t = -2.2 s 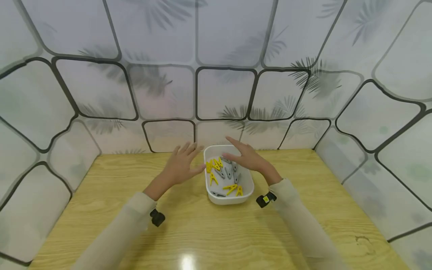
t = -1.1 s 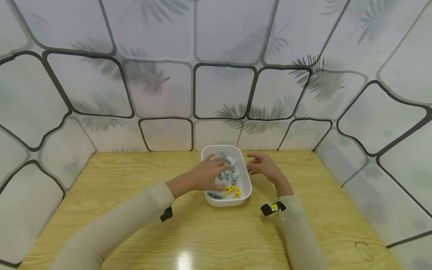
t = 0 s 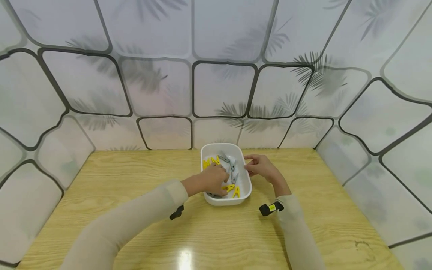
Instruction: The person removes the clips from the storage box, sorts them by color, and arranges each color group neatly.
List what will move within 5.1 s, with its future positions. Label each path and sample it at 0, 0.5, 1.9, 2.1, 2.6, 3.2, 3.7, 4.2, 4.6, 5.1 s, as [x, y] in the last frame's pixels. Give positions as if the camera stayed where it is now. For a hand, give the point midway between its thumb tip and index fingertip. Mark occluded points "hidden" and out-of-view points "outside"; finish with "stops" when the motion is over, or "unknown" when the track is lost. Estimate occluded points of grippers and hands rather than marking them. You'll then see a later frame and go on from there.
yellow clip: [229, 188] [230, 188] [228, 161] [228, 156] [197, 137] [162, 138] [146, 148] [136, 157] [133, 161] [133, 162]
left hand: [226, 189] [226, 191] [225, 161] [224, 158] [196, 141] [163, 143] [147, 152] [137, 159] [133, 163] [132, 165]

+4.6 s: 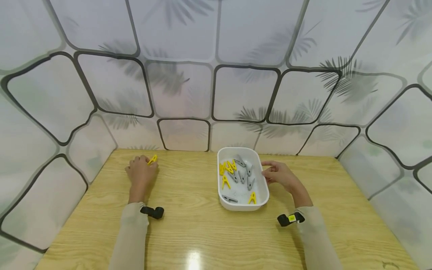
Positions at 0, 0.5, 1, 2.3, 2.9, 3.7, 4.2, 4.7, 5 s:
left hand: [152, 162] [150, 164] [151, 164] [219, 153] [253, 187] [248, 195] [249, 197] [246, 195] [244, 194]

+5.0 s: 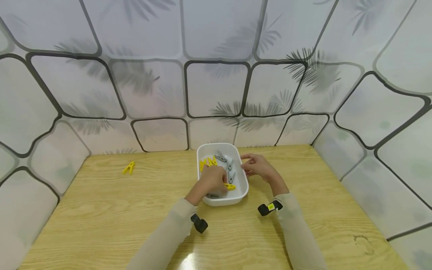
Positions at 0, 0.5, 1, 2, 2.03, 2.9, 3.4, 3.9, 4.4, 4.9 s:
yellow clip: [229, 187] [228, 175] [211, 154] [135, 148] [135, 148] [136, 162] [135, 164] stops
left hand: [225, 189] [226, 178] [210, 156] [138, 151] [138, 151] [137, 163] [135, 166] [136, 167] [136, 167] [138, 165]

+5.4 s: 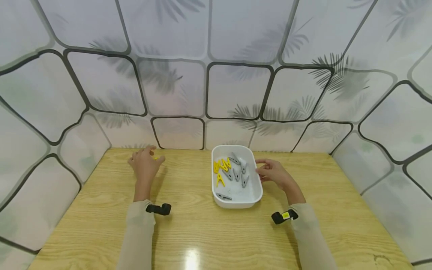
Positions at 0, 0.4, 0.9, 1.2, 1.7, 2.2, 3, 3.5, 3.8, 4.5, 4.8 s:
yellow clip: [220, 180] [220, 180] [220, 180] [220, 180] [220, 180] [222, 179] [225, 178] [227, 179] [228, 179] [232, 181] [238, 177]
left hand: [160, 151] [177, 142] [213, 148] [221, 156] [223, 175] [226, 180] [224, 184] [224, 186] [225, 185] [228, 181] [234, 179]

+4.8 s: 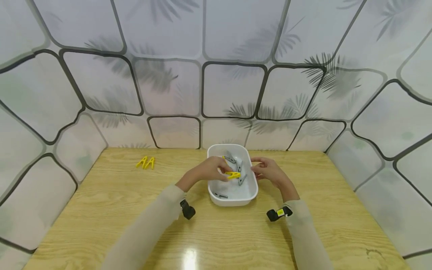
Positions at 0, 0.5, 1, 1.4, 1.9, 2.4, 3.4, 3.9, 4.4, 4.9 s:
yellow clip: [234, 175] [222, 152] [181, 136] [161, 142] [157, 154] [158, 159] [160, 161] stops
left hand: [230, 177] [220, 155] [183, 141] [164, 146] [160, 154] [161, 160] [162, 163] [161, 162] [160, 161] [169, 156]

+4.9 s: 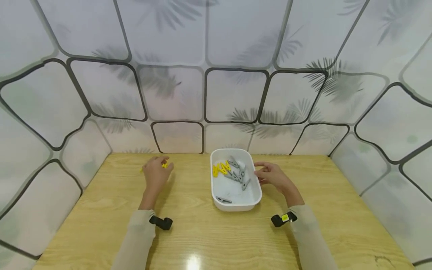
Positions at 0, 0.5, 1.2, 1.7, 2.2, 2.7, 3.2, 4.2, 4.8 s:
yellow clip: [227, 167] [227, 167] [227, 167] [227, 167] [228, 168] [227, 169] [228, 169] [233, 164] [231, 152]
left hand: [172, 160] [200, 147] [222, 161] [223, 169] [222, 169] [223, 170] [223, 170] [232, 166] [231, 153]

